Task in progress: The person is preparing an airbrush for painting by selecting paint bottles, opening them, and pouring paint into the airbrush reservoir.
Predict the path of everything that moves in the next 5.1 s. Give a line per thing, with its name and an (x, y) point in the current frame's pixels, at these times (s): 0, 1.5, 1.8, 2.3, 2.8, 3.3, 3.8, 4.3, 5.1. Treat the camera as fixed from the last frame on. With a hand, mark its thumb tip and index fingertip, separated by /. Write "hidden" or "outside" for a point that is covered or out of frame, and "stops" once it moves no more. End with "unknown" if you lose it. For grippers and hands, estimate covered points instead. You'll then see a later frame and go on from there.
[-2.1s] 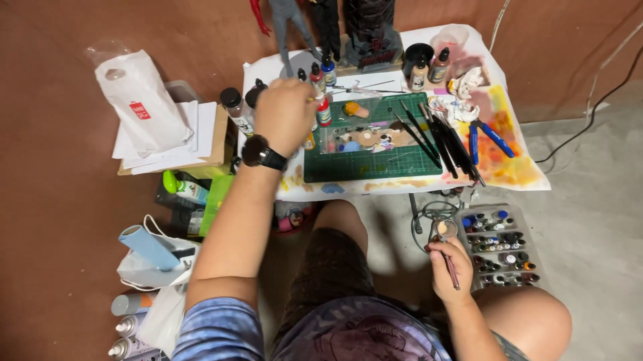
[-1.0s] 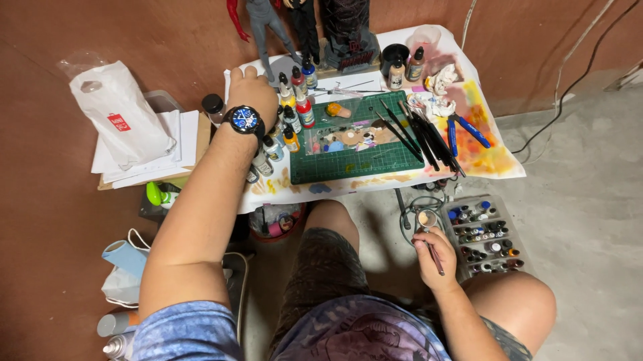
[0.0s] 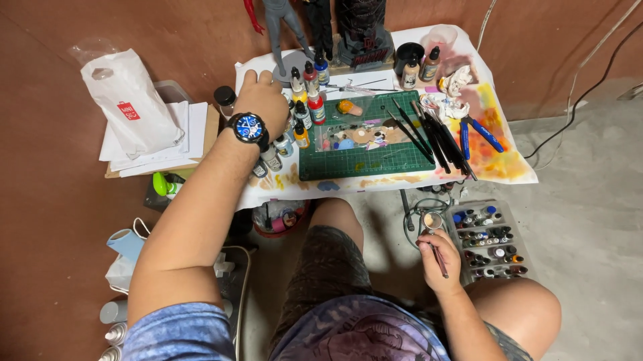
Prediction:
airbrush with dark red handle: (434, 239) (437, 232) (434, 226) (423, 222) (409, 218) (416, 223) (421, 220) (419, 212) (436, 245)
tan paint bottle with light blue label: hidden hidden hidden hidden (371, 218) (388, 230) (387, 228) (389, 226) (396, 210)
black bottle cap: hidden hidden hidden hidden (382, 216) (406, 229) (409, 227) (410, 224) (423, 249)
left hand: (288, 117)/(276, 112) (346, 299)/(357, 293) (332, 313)/(340, 312) (363, 294)/(366, 295) (375, 230)/(384, 201) (398, 242)/(399, 215) (400, 242)/(398, 213) (399, 239)/(396, 213) (396, 219)/(410, 198)
right hand: (423, 243)/(419, 240) (427, 240)/(419, 233) (426, 231)/(414, 224) (413, 227)/(402, 220) (390, 232)/(392, 222) (403, 228)/(401, 227) (409, 231)/(411, 229) (402, 233)/(408, 217) (419, 252)/(420, 239)

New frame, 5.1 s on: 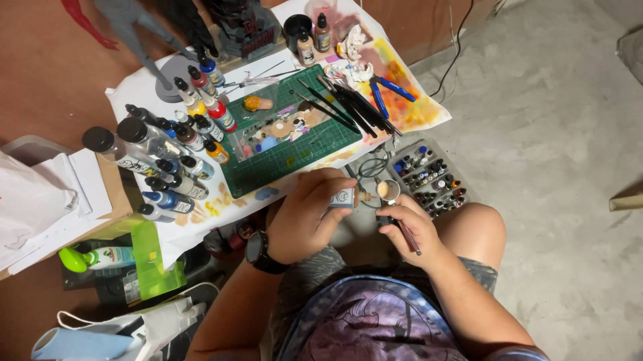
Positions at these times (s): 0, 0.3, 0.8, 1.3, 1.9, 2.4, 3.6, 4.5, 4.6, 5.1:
airbrush with dark red handle: (394, 213) (391, 215) (391, 218) (390, 217) (388, 217) (396, 209) (384, 190) (387, 188) (390, 190) (383, 195)
tan paint bottle with light blue label: (346, 198) (368, 195) (374, 197) (372, 195) (368, 194) (349, 189) (367, 212) (352, 212) stops
black bottle cap: (384, 221) (382, 224) (382, 227) (381, 227) (379, 226) (383, 219) (377, 203) stops
left hand: (349, 207)/(354, 181) (355, 195)/(370, 185) (354, 192)/(377, 188) (351, 193)/(374, 187) (351, 186)/(369, 182) (351, 196)/(353, 173) (373, 213)/(375, 203) (365, 217)/(358, 195) stops
right hand: (381, 226)/(377, 212) (379, 230)/(375, 216) (378, 233)/(375, 219) (377, 233)/(373, 218) (373, 231)/(370, 216) (380, 225)/(379, 209) (375, 205)/(372, 197) (376, 211)/(374, 194) (376, 209)/(374, 199) (377, 201)/(373, 204)

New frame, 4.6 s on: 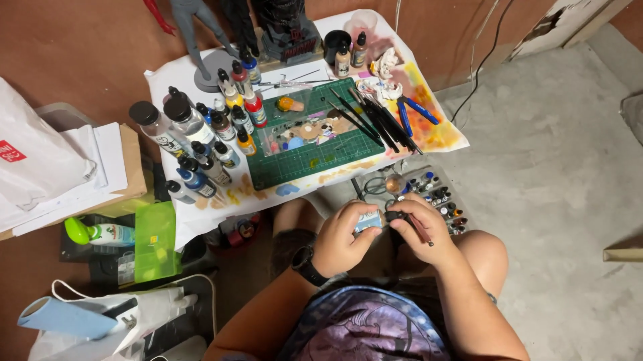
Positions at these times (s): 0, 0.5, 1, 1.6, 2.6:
airbrush with dark red handle: (405, 205) (398, 209) (391, 203) (426, 220) (429, 231)
tan paint bottle with light blue label: (369, 221) (373, 221) (370, 220) (241, 201) (226, 174)
black bottle cap: (394, 216) (391, 216) (387, 213) (240, 193) (211, 173)
left hand: (379, 226)/(375, 205) (381, 229)/(377, 207) (377, 228)/(372, 206) (257, 194)/(240, 183) (272, 207)/(269, 214)
right hand: (390, 220)/(389, 211) (392, 213)/(387, 216) (385, 214)/(380, 213) (423, 222)/(411, 229) (424, 233)/(415, 238)

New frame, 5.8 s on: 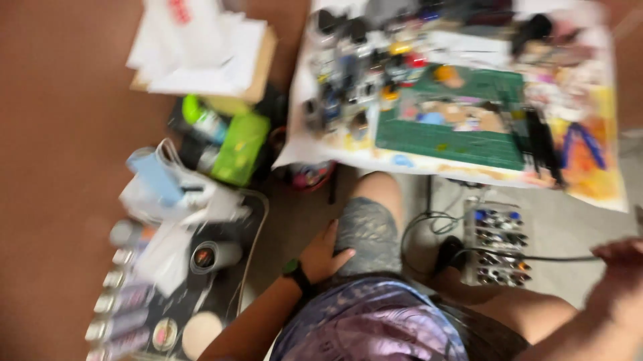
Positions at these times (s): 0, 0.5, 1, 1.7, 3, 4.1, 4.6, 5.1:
crumpled paint-stained tissue: (559, 103) (559, 103) (559, 103) (559, 103) (631, 165) (624, 177) (613, 181) (614, 179)
left hand: (352, 251)/(335, 220) (403, 245)/(408, 218) (523, 167)/(522, 170) (601, 71)/(595, 69) outside outside outside (641, 189)/outside
right hand: (640, 257)/(630, 247) outside outside outside outside outside outside outside

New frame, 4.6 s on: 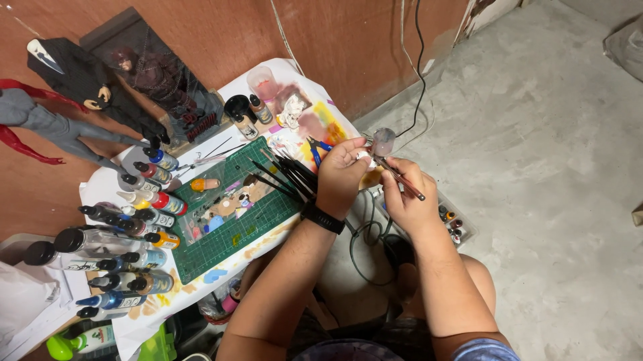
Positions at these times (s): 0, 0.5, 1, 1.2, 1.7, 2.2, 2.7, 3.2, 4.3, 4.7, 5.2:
airbrush with dark red handle: (390, 167) (390, 167) (389, 168) (389, 167) (390, 167) (389, 167) (389, 176) (393, 188) (425, 156) (423, 159) (415, 158)
crumpled paint-stained tissue: (363, 157) (362, 156) (362, 155) (361, 155) (361, 154) (361, 154) (352, 148) (302, 132) (285, 134) stops
left hand: (369, 159)/(364, 139) (369, 158)/(362, 139) (368, 158)/(362, 139) (367, 157)/(362, 139) (368, 158)/(363, 139) (367, 158)/(362, 138) (355, 152)/(353, 131) (296, 135)/(297, 128) (277, 296)/(281, 279) (278, 291)/(281, 285) (197, 275)/(207, 275)
right hand: (386, 170)/(390, 160) (384, 170)/(389, 161) (384, 170)/(388, 162) (384, 170)/(389, 163) (385, 170)/(389, 162) (385, 171)/(389, 163) (379, 178)/(373, 174) (383, 181)/(369, 186) (418, 153)/(410, 165) (419, 159)/(418, 163) (409, 158)/(407, 166)

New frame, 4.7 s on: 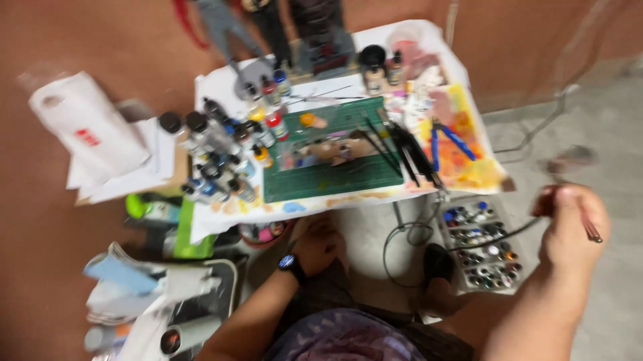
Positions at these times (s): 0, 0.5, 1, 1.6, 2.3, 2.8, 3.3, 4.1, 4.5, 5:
airbrush with dark red handle: (570, 193) (561, 188) (555, 183) (521, 209) (490, 209) (429, 223) (435, 220) (456, 213) (462, 209) (456, 214)
dark red paint bottle with black cap: (270, 91) (270, 91) (270, 91) (253, 60) (307, 179) (398, 232) (410, 230) (430, 226) (430, 224) (427, 222)
left hand: (336, 249)/(340, 245) (302, 206)/(307, 209) (261, 78)/(254, 77) (254, 56)/(242, 49) (321, 181)/(317, 164) (403, 246)/(404, 211) (412, 249)/(411, 213) (437, 241)/(432, 212) (437, 241)/(432, 211) (429, 240)/(426, 214)
right hand: (564, 190)/(558, 194) (554, 184)/(544, 192) (544, 187)/(535, 194) (499, 210)/(496, 207) (476, 213)/(466, 207) (406, 235)/(414, 228) (417, 228)/(418, 229) (436, 226)/(436, 220) (443, 228)/(444, 214) (436, 225)/(438, 219)

